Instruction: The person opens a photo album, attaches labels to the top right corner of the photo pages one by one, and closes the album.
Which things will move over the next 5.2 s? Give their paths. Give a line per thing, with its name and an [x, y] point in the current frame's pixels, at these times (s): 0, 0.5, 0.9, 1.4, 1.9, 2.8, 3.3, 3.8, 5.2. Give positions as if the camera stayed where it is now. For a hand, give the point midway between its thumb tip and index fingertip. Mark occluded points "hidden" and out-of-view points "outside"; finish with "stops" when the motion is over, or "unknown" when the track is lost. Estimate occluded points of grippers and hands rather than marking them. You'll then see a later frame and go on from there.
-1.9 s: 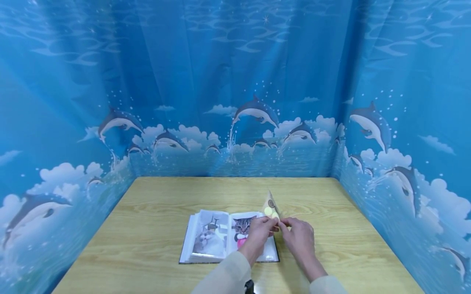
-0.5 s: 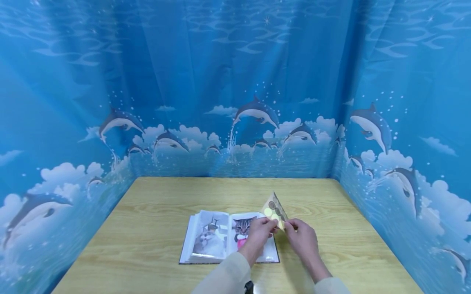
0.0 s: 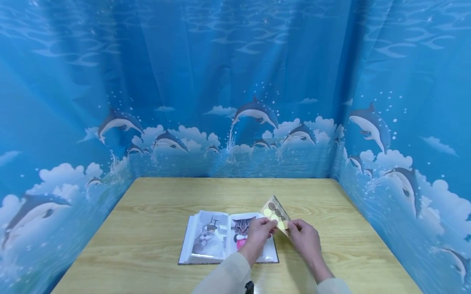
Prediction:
sheet of round stickers: [277, 215] [282, 222] [287, 228] [290, 228] stops
round tan sticker label: [286, 224] [294, 223] [295, 223] [292, 223] [285, 222] [268, 220] [258, 219] [251, 218] [227, 213]
left hand: [277, 223] [278, 225] [282, 229] [280, 230] [265, 224] [232, 231] [221, 236] stops
right hand: [288, 225] [297, 225] [299, 224] [297, 225] [289, 224] [270, 222] [261, 218] [253, 217] [228, 212]

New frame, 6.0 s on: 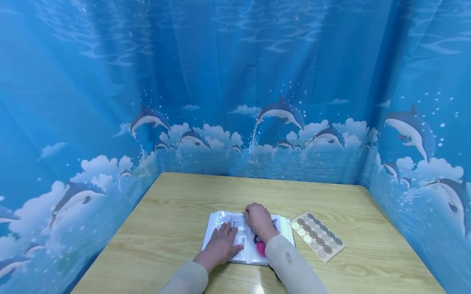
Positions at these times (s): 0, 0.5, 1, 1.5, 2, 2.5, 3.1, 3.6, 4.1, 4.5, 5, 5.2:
right hand: [244, 213] [241, 217] [240, 218] [241, 221] [239, 223] [238, 224] [237, 224] stops

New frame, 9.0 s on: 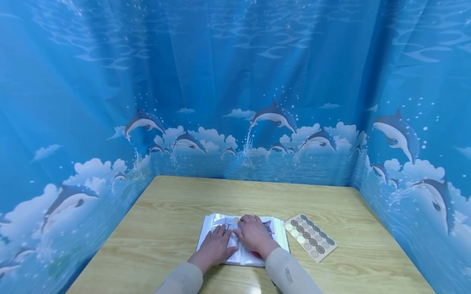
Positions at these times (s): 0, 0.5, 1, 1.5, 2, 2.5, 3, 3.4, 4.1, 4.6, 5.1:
left hand: [234, 240] [234, 240] [230, 239] [233, 234] [244, 233] [267, 238] [288, 240] [294, 238] [293, 228] [296, 230] [298, 227]
right hand: [234, 226] [242, 223] [254, 226] [274, 226] [302, 227] [315, 232] [328, 236] [331, 241] [334, 248] stops

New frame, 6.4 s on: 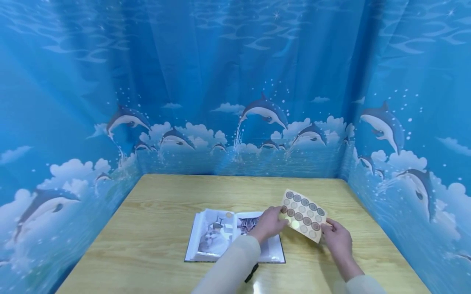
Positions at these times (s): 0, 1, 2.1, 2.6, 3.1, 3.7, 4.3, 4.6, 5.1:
sheet of round stickers: [303, 216] [307, 214] [300, 208] [295, 212] [291, 207] stops
left hand: [286, 215] [286, 219] [293, 217] [294, 218] [297, 222] stops
right hand: [325, 223] [331, 214] [320, 220] [315, 219] [298, 222] stops

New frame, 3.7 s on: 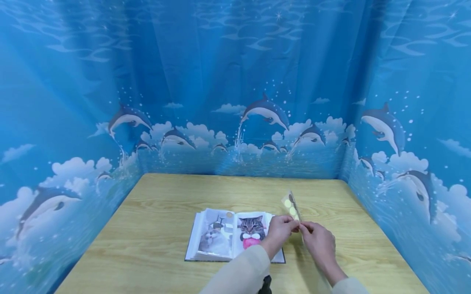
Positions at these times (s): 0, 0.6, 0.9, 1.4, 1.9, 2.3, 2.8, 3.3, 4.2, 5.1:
sheet of round stickers: [292, 208] [292, 208] [291, 208] [291, 209] [291, 210] [292, 213] [293, 219] [306, 236] stops
left hand: [299, 224] [298, 224] [297, 225] [297, 224] [296, 224] [294, 223] [293, 225] [298, 236] [285, 225] [261, 230]
right hand: [300, 225] [299, 226] [299, 226] [301, 225] [303, 226] [307, 225] [314, 224] [313, 223] [307, 222] [300, 222]

